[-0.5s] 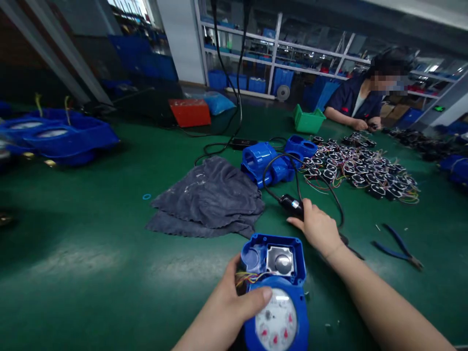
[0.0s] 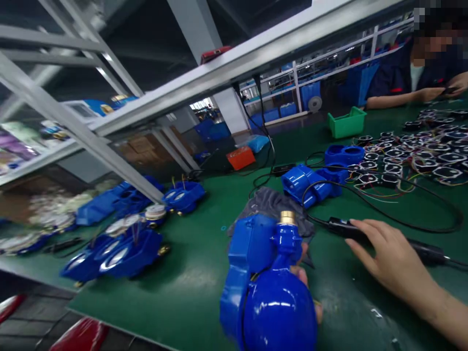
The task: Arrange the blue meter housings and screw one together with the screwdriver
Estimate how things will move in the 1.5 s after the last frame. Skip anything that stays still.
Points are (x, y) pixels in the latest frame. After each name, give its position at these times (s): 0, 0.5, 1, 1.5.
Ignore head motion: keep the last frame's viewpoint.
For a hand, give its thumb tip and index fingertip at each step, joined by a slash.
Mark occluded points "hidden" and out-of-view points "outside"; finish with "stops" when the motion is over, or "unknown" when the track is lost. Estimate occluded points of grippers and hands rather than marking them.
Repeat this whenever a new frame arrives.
blue water meter housing: (283, 295) (244, 283) (234, 282) hidden
right hand: (349, 244)/(352, 222) (354, 240)/(353, 223) (357, 235)/(355, 221) (368, 244)/(362, 229)

